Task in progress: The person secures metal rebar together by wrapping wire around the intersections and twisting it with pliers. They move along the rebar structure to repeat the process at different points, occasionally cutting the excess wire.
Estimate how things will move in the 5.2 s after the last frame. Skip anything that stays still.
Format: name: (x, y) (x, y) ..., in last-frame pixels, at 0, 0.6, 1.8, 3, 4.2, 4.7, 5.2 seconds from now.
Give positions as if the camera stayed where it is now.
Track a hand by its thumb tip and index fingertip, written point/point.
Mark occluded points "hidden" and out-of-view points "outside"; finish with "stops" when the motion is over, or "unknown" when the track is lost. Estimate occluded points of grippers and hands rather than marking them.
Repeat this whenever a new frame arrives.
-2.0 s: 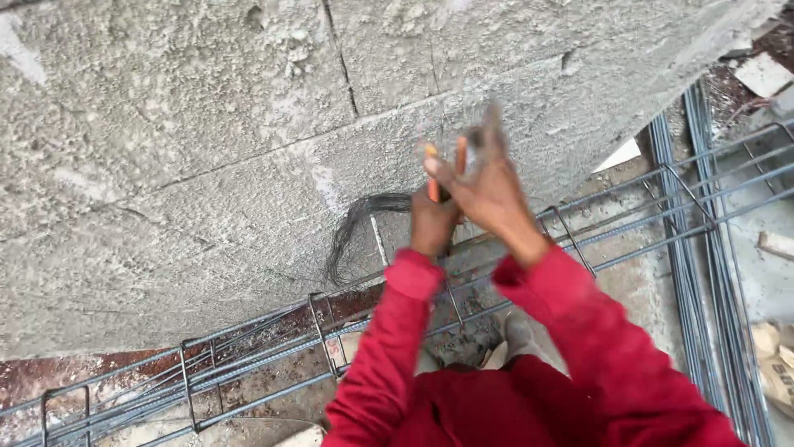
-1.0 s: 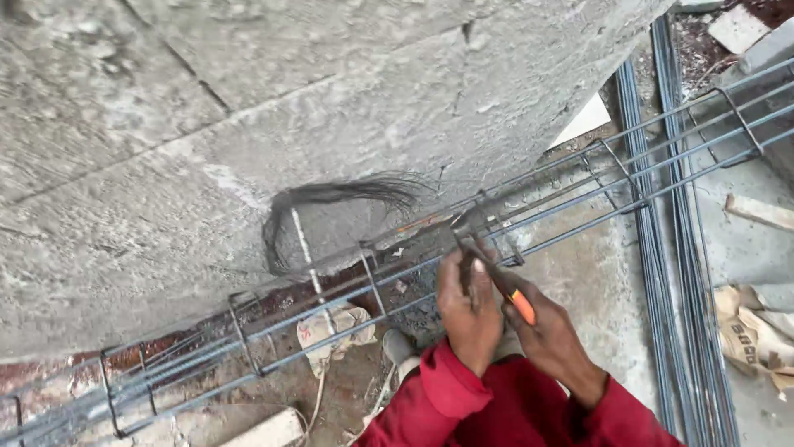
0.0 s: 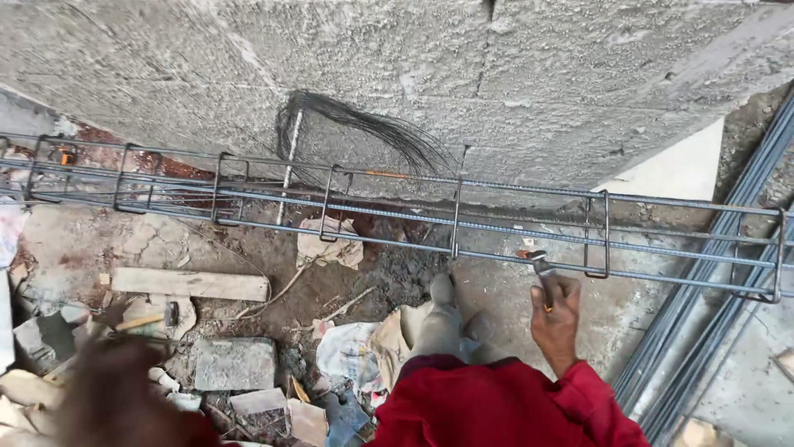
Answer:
orange-handled pliers: (541, 271) (519, 261) stops
strand of tie wire: hidden hidden hidden hidden hidden (422, 113) (363, 58)
left hand: (212, 323)/(213, 303) (415, 219)/(418, 214) (456, 207)/(443, 213) (453, 206)/(448, 207) (440, 218)/(439, 213) (464, 179)/(462, 178) (466, 168)/(467, 156)
right hand: (534, 291)/(541, 279) (550, 315)/(554, 306) (462, 187)/(466, 185) (487, 229)/(467, 214) (455, 200)/(457, 198) (470, 188)/(472, 181) (482, 190)/(466, 180)

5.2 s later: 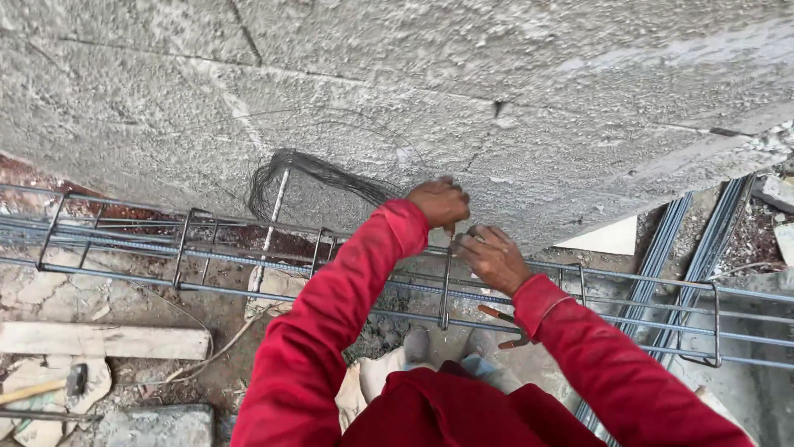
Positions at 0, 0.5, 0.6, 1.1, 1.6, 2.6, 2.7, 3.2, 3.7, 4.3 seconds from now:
orange-handled pliers: (506, 327) (506, 327) (506, 327) (506, 328) (503, 341) (534, 292) (533, 249) (509, 224) (505, 215) (503, 215)
strand of tie wire: (360, 124) (402, 159) (412, 190) (464, 157) (453, 200) (419, 206) (409, 185) (403, 185) (399, 179) (395, 177)
left hand: (450, 233)/(452, 222) (443, 200)/(445, 189) (432, 230)/(431, 220) (445, 244)/(435, 235) (434, 247)/(432, 239) (449, 254)/(450, 248) stops
right hand: (469, 257)/(454, 247) (451, 242)/(457, 240) (448, 232)/(454, 235) (491, 339)/(501, 349) (501, 355)/(499, 348) (537, 290)/(517, 269) (534, 281)/(521, 257) (516, 231)/(466, 218) (506, 232)/(459, 221) (502, 230)/(456, 216)

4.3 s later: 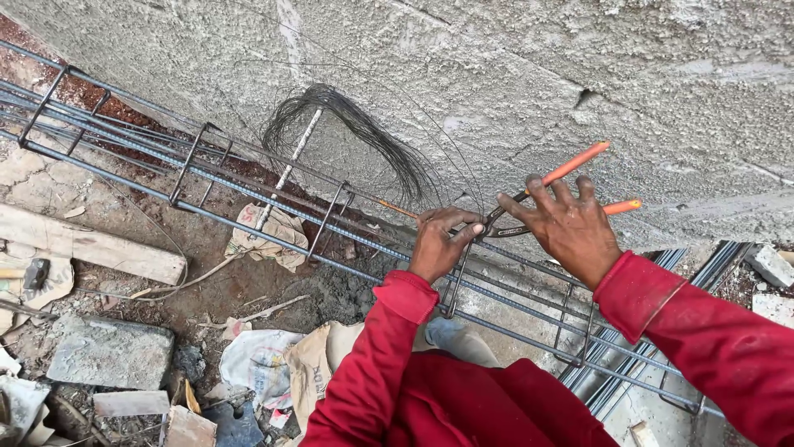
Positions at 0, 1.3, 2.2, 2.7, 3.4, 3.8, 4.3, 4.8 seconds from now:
orange-handled pliers: (552, 202) (529, 209) (528, 197) (530, 195) (539, 206) (588, 262) outside (553, 412)
strand of tie wire: (444, 139) (464, 114) (575, 37) (589, 39) (563, 9) hidden hidden hidden
left hand: (483, 228)/(482, 222) (533, 239)/(533, 229) (553, 216)/(549, 201) (558, 216)/(558, 196) (566, 224)/(569, 204) (570, 259)/(602, 236) outside (574, 444)/(554, 420)
right hand: (546, 218)/(500, 193) (571, 194)/(530, 136) (552, 129)/(542, 129) (550, 144)/(541, 133) (579, 139)/(585, 121) (678, 373)/(666, 349) outside outside/(561, 443)

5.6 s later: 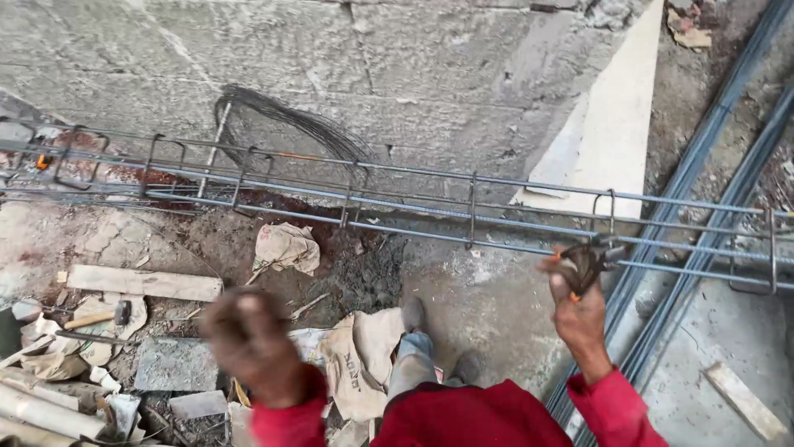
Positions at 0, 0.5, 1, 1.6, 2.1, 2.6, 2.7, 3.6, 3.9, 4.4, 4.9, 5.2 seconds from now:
orange-handled pliers: (578, 266) (562, 239) (533, 270) (522, 272) stops
left hand: (257, 299)/(254, 293) (357, 271)/(357, 264) (409, 216)/(408, 214) (425, 210)/(427, 207) (436, 214)/(437, 209) (467, 208)/(463, 210) (469, 210)/(465, 211) (474, 197)/(466, 204) (473, 202)/(466, 208) (470, 210)/(469, 211) (473, 200)/(465, 207) (475, 211)/(467, 213)
right hand: (546, 277)/(554, 251) (544, 254)/(564, 235) (533, 292)/(546, 279) (478, 181)/(472, 174) (453, 192)/(453, 194) (468, 189)/(469, 192) (469, 191)/(469, 192) (469, 183)/(472, 184) (467, 182)/(468, 182) (485, 192)/(484, 189) (506, 232)/(485, 218) (490, 211)/(486, 218)

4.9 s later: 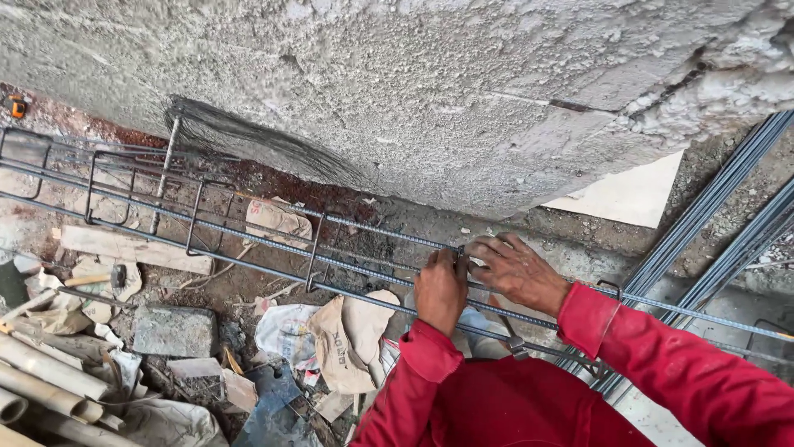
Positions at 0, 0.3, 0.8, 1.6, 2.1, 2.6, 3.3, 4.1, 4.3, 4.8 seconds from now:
orange-handled pliers: (510, 329) (510, 329) (510, 329) (510, 329) (510, 329) (510, 329) (510, 329) (520, 360) (664, 416) (584, 268)
strand of tie wire: hidden hidden hidden hidden (327, 75) (397, 106) (478, 169) (540, 109) (540, 116) (531, 136)
left hand: (461, 258)/(453, 262) (463, 269)/(454, 268) (462, 263)/(457, 264) (460, 266)/(455, 265) (479, 221)/(478, 218) (490, 229)/(513, 225) (454, 246)/(442, 228) (446, 227)/(442, 225) (450, 228)/(446, 226) (471, 233)/(472, 222)
right hand: (494, 293)/(473, 275) (481, 264)/(477, 267) (474, 273)/(469, 279) (469, 256)/(474, 251) (474, 258)/(476, 253) (475, 244)/(471, 235) (457, 233)/(470, 239) (523, 386)/(525, 374) (629, 424)/(617, 409) (560, 284)/(523, 232)

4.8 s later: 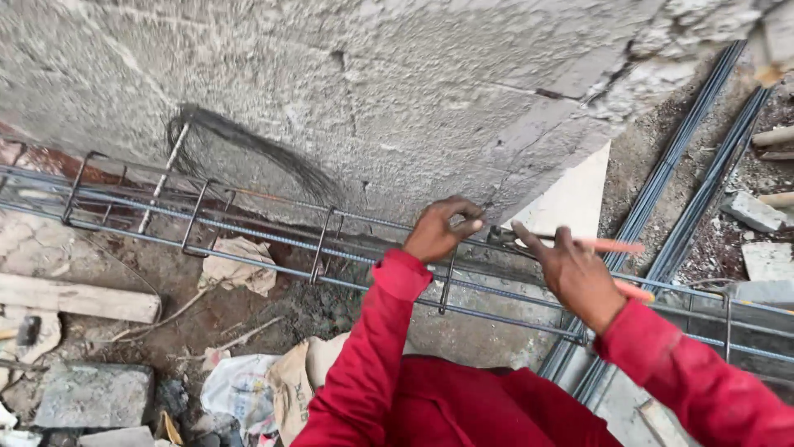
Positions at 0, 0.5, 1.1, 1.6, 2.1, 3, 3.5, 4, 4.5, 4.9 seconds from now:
orange-handled pliers: (571, 255) (536, 216) (525, 211) (518, 231) (518, 218) (491, 204) (488, 210) (497, 201) (550, 312) (554, 331)
strand of tie wire: (527, 143) (462, 136) (504, 106) (534, 105) (568, 104) (519, 56) (552, 72) (586, 88) hidden hidden
left hand: (479, 226)/(477, 218) (465, 207)/(470, 207) (479, 258)/(479, 221) (513, 240)/(508, 212) (512, 248)/(513, 234) (512, 228)/(511, 209) (505, 228)/(503, 217) (505, 221)/(501, 210) (554, 320)/(563, 317) (552, 329)/(544, 306)
right hand: (554, 268)/(520, 225) (517, 231)/(482, 206) (504, 220)/(507, 216) (522, 246)/(533, 212) (565, 176)/(516, 153) (490, 141)/(488, 147) (478, 169)/(469, 161) (497, 173)/(544, 154) (549, 341)/(569, 314) (545, 375)/(538, 366)

